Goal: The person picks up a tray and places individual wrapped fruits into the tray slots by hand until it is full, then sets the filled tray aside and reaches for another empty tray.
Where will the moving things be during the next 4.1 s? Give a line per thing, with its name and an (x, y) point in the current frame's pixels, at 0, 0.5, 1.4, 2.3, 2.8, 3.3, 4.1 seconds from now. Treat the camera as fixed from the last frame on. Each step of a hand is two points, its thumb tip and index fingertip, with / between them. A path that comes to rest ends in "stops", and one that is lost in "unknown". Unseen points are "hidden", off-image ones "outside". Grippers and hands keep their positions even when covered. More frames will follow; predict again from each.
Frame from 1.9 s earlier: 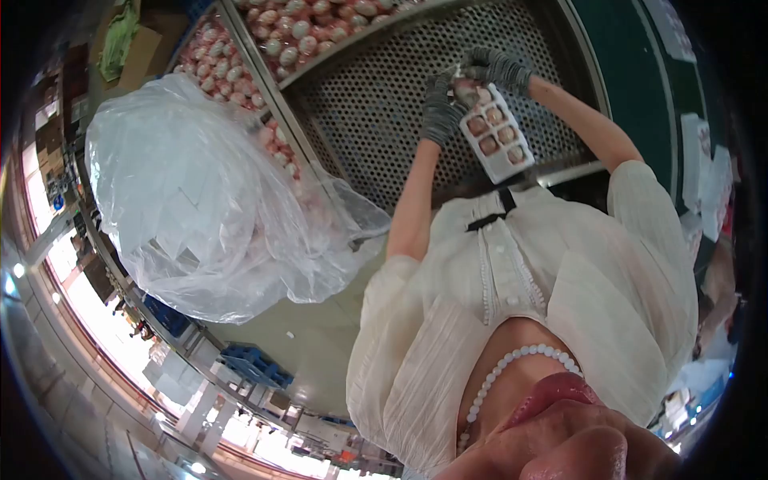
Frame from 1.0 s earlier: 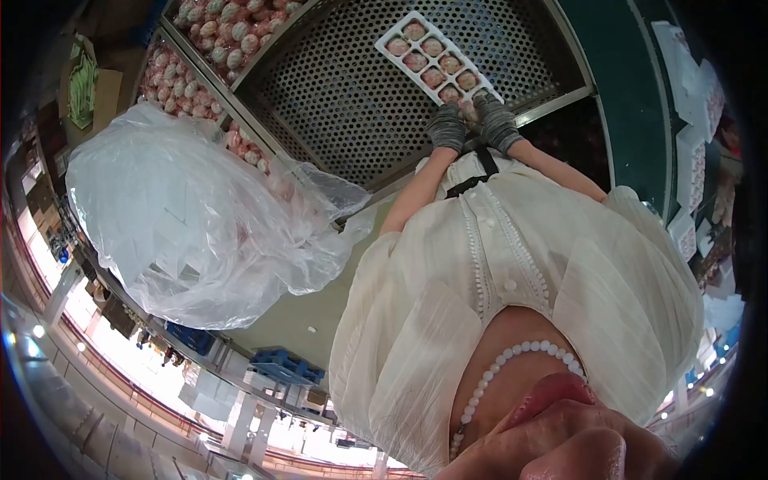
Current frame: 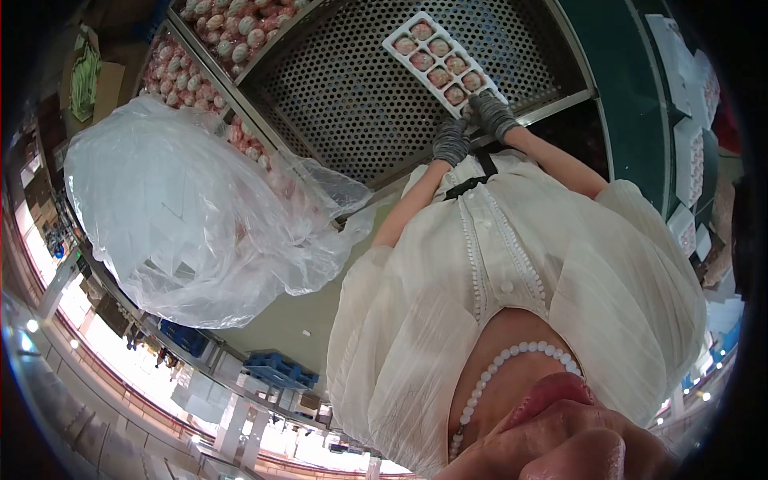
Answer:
white foam tray: (443, 66) (448, 67) outside outside outside stops
white foam tray: hidden hidden hidden hidden (193, 214) (201, 204) (203, 203)
fruit in red-printed wrapper: (468, 112) (471, 111) (541, 5) hidden hidden hidden hidden
left hand: (465, 132)/(468, 118) (433, 100)/(442, 98) outside (318, 102)/(317, 96) (206, 210)/(205, 211) (213, 211)/(221, 204) (199, 217)/(212, 223)
right hand: (475, 114)/(472, 98) (481, 75)/(485, 65) outside outside (365, 78)/(361, 77) (366, 81)/(365, 82) (423, 65)/(418, 59)

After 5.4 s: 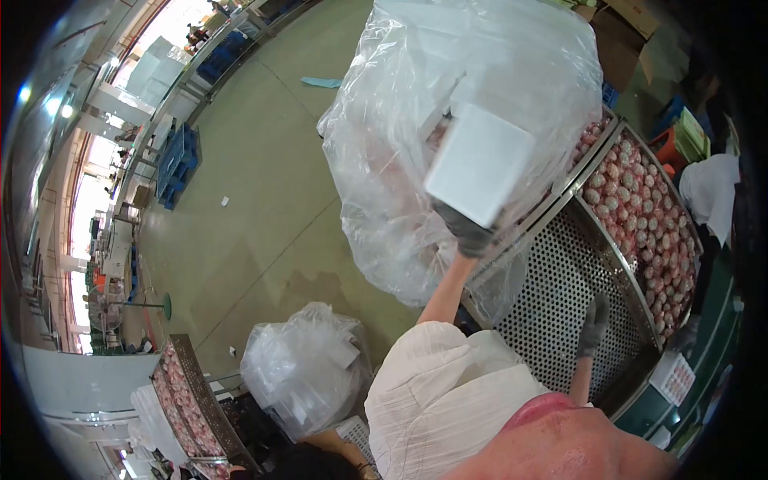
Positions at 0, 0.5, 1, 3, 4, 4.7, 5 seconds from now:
white foam tray: (480, 163) (572, 350) (569, 353) (568, 328) stops
fruit in red-printed wrapper: hidden hidden hidden hidden (605, 264) (593, 330) (593, 342)
left hand: (491, 203)/(457, 186) (580, 349)/(574, 322) (569, 347)/(561, 334) (540, 291)/(542, 285) (599, 262)/(595, 257) (591, 313)/(592, 320) (593, 325)/(590, 327)
right hand: (591, 308)/(604, 296) (584, 350)/(589, 340) (576, 358)/(581, 356) (603, 211)/(607, 198) (616, 268)/(616, 262) (588, 333)/(599, 329) (588, 344)/(600, 336)

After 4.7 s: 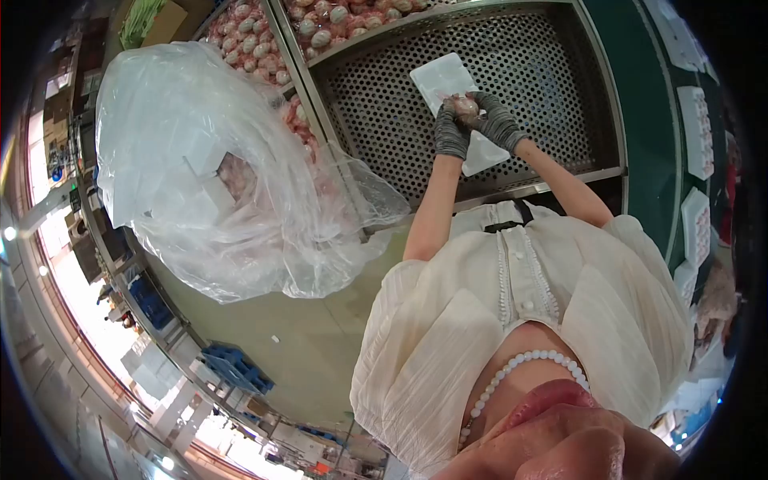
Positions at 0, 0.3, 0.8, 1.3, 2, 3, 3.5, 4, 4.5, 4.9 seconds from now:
fruit in red-printed wrapper: (466, 107) (483, 111) (465, 66) (448, 68) hidden hidden (454, 77) stops
fruit in red-printed wrapper: hidden hidden hidden hidden hidden hidden hidden hidden (418, 91) (468, 114)
left hand: (444, 100)/(457, 97) (463, 99)/(468, 100) (447, 65)/(442, 66) (444, 77)/(443, 76) (446, 79)/(447, 76) (451, 83)/(451, 83) (434, 85)/(428, 77) (414, 79)/(394, 69) (434, 93)/(425, 81) (453, 107)/(456, 108)
right hand: (464, 120)/(470, 96) (480, 122)/(482, 96) (465, 73)/(466, 54) (443, 67)/(451, 64) (458, 78)/(455, 75) (358, 15)/(352, 15) (359, 15)/(354, 15) outside (433, 73)/(431, 73) (459, 78)/(457, 79)

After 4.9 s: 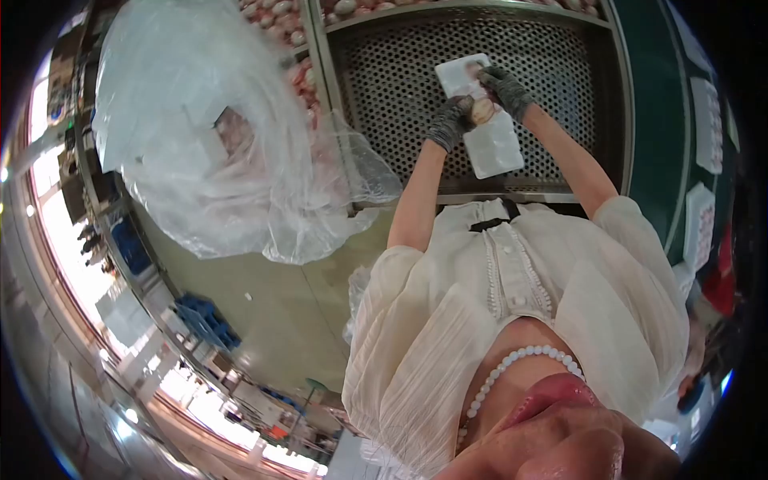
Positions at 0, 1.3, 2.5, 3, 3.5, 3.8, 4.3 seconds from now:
fruit in red-printed wrapper: (481, 110) (455, 78) (452, 80) (455, 79) stops
fruit in red-printed wrapper: hidden hidden hidden hidden hidden outside (482, 95)
left hand: (467, 100)/(470, 101) (447, 80)/(452, 84) (445, 82)/(446, 86) (446, 81)/(443, 81) (425, 87)/(424, 83) (410, 68)/(410, 62) (464, 86)/(464, 84)
right hand: (480, 73)/(477, 74) (457, 82)/(452, 68) (455, 82)/(458, 80) (453, 67)/(456, 64) outside outside (489, 89)/(494, 77)

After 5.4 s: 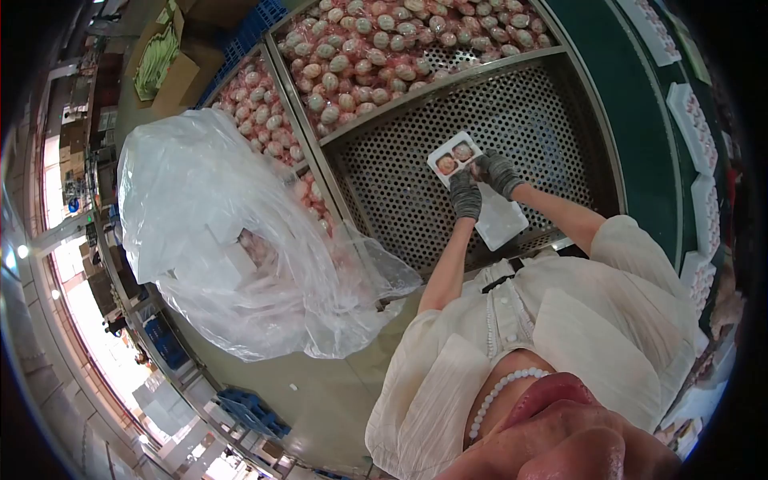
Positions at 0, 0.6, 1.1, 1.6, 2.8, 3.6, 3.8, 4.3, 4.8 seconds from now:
fruit in red-printed wrapper: hidden hidden hidden outside (463, 180) stops
left hand: (470, 178)/(467, 169) (477, 177)/(473, 169) (482, 171)/(467, 165) (460, 159)/(466, 159) (470, 183)/(449, 177) (465, 183)/(456, 174) (467, 181)/(459, 172) (466, 180)/(452, 175) (458, 168)/(455, 171)
right hand: (473, 162)/(475, 164) (485, 167)/(485, 163) (475, 44)/(480, 29) outside (475, 189)/(475, 178) (475, 182)/(477, 175) (471, 180)/(476, 177) (462, 154)/(464, 146) (419, 64)/(415, 52)

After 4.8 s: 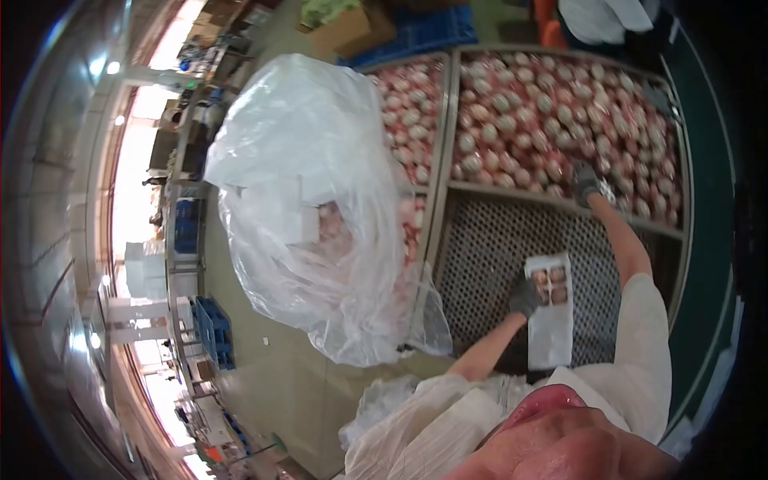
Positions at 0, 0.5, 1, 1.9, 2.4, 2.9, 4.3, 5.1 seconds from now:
fruit in red-printed wrapper: hidden (566, 176) (567, 180) (559, 330) (561, 313) (558, 314) hidden (556, 322)
left hand: (544, 285)/(540, 285) (541, 295)/(535, 284) (542, 292)/(534, 280) (549, 321)/(551, 318) (558, 304)/(556, 298) (555, 315)/(554, 310) (552, 324)/(554, 319) (555, 330)/(555, 323)
right hand: (570, 175)/(574, 161) (563, 167)/(577, 165) (563, 177)/(570, 173) (557, 337)/(574, 320) (561, 322)/(571, 314) (560, 314)/(565, 306) (556, 318)/(560, 313) (571, 265)/(572, 260)

